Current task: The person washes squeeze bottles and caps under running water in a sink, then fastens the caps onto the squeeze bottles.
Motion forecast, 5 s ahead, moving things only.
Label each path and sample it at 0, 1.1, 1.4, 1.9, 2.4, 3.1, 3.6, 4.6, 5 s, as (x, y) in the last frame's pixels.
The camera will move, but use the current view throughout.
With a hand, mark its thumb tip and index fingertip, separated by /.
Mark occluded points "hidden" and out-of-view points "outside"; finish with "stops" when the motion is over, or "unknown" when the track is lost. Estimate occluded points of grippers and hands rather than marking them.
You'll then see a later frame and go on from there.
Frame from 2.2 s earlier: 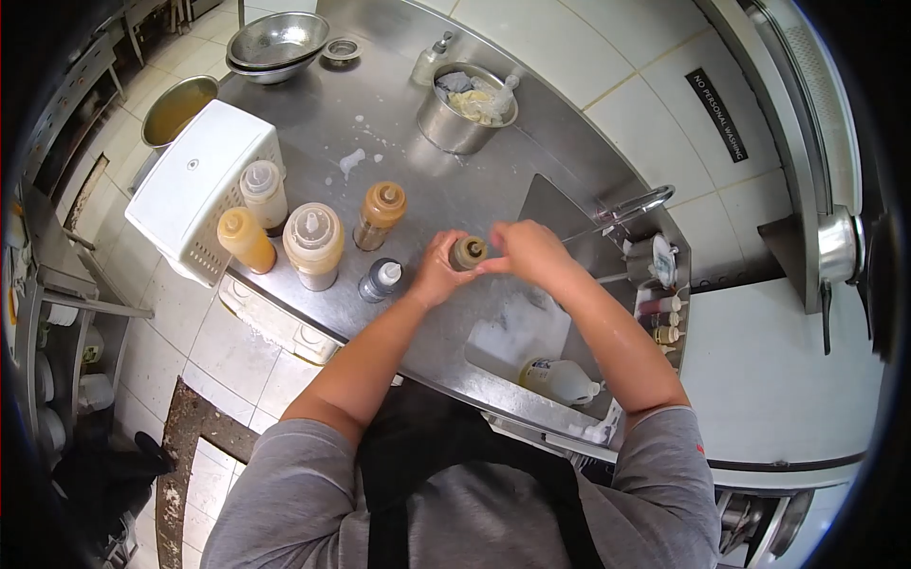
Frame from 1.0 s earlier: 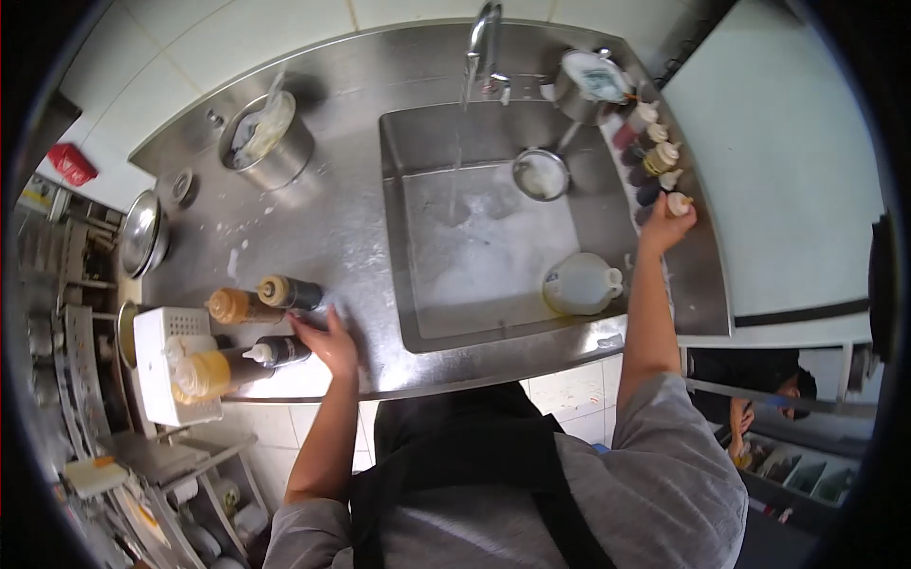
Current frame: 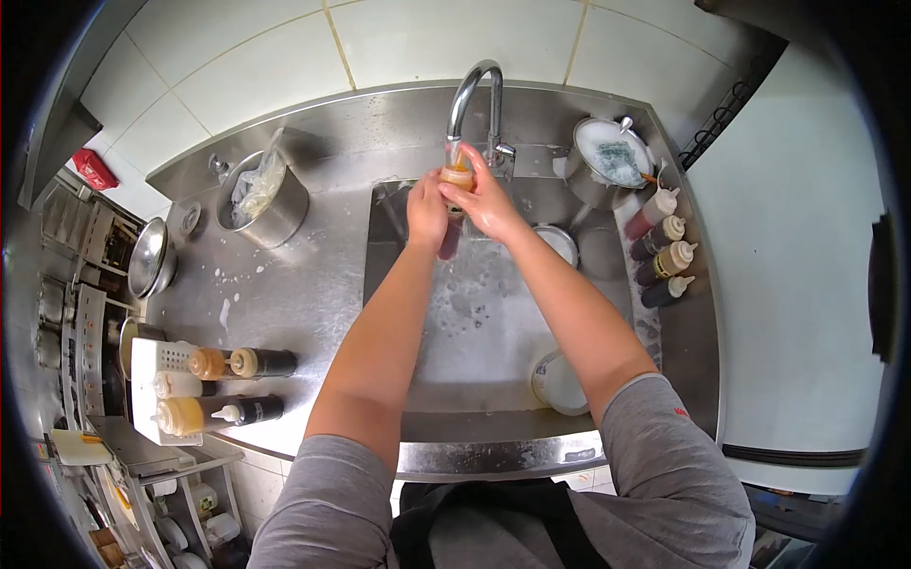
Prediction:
orange-stained red sauce squeeze bottle: (453, 206) (434, 268) (407, 341) (350, 352) (297, 362) (300, 360) (295, 362) (277, 381) (276, 387)
translucent orange-stained nozzle cap: (457, 169) (434, 251) (397, 331) (344, 291) (435, 253) (444, 260) (456, 312) (237, 400) (251, 394)
left hand: (428, 171)/(447, 173) (464, 288)/(439, 246) (442, 360)/(447, 313) (392, 371)/(391, 326) (332, 353)/(317, 345) (339, 354)/(317, 345) (335, 355)/(308, 343) (314, 374)/(297, 342) (313, 387)/(299, 363)
right hand: (441, 189)/(452, 150) (429, 265)/(461, 242) (425, 336)/(441, 307) (426, 294)/(416, 286) (456, 238)/(450, 234) (456, 250)/(455, 247) (468, 311)/(471, 309) (287, 383)/(265, 358) (285, 381)/(297, 357)

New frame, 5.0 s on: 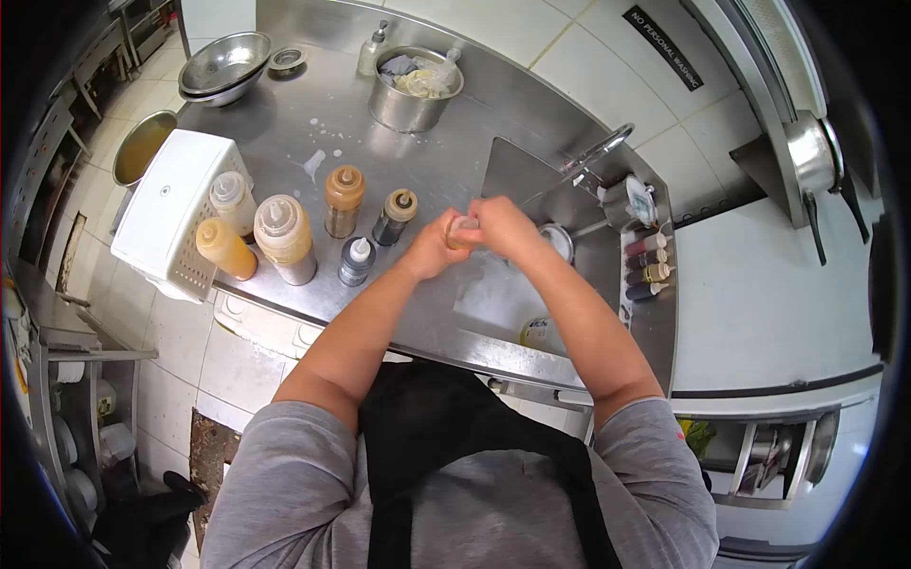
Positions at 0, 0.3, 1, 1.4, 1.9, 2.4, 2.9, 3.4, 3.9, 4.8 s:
orange-stained red sauce squeeze bottle: (457, 236) (453, 238) (449, 248) (453, 252) (440, 258) (403, 262) stops
translucent orange-stained nozzle cap: (464, 228) (459, 231) (452, 244) (457, 246) (446, 248) (412, 252) stops
small dark squeeze bottle: (639, 292) (639, 292) (639, 292) (639, 292) (639, 292) (640, 290) (613, 255) (544, 191) (554, 174) (580, 246)
small white nozzle cap: (658, 287) (658, 287) (658, 287) (658, 287) (658, 287) (659, 287) (633, 247) (568, 173) (583, 163) (601, 237)
left hand: (472, 253)/(467, 228) (468, 256)/(467, 230) (464, 264)/(469, 235) (461, 264)/(453, 239) (453, 256)/(448, 241) (415, 313)/(390, 286) (549, 309)/(556, 278) (556, 161)/(558, 172) (552, 162)/(554, 172) (594, 259)/(597, 241)
right hand: (461, 236)/(472, 222) (456, 243)/(464, 226) (448, 266)/(453, 234) (453, 263)/(470, 237) (428, 261)/(455, 238) (649, 281)/(667, 287) (618, 249)/(644, 236) (564, 180)/(581, 159) (578, 166)/(583, 155) (594, 244)/(596, 233)

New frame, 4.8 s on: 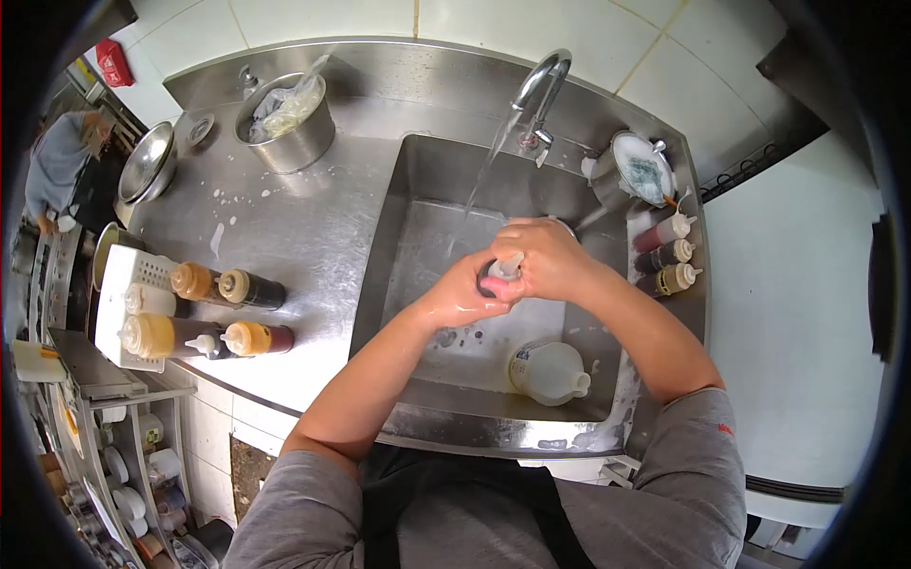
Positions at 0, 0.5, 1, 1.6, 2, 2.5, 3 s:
small dark squeeze bottle: (491, 279) (450, 270) (423, 266) (368, 262) (353, 263) (313, 242) (307, 256)
small white nozzle cap: (507, 266) (446, 268) (397, 266) (353, 255) (314, 267) (427, 135) (490, 170)
left hand: (509, 300)/(518, 267) (463, 292)/(468, 251) (438, 286)/(426, 247) (391, 281)/(379, 247) (378, 277)/(374, 247) (334, 242)/(312, 226) (336, 286)/(287, 273)
right hand: (488, 283)/(500, 259) (456, 294)/(434, 253) (416, 283)/(414, 255) (388, 272)/(378, 272) (326, 275)/(311, 220) (426, 146)/(438, 127) (481, 185)/(483, 168)

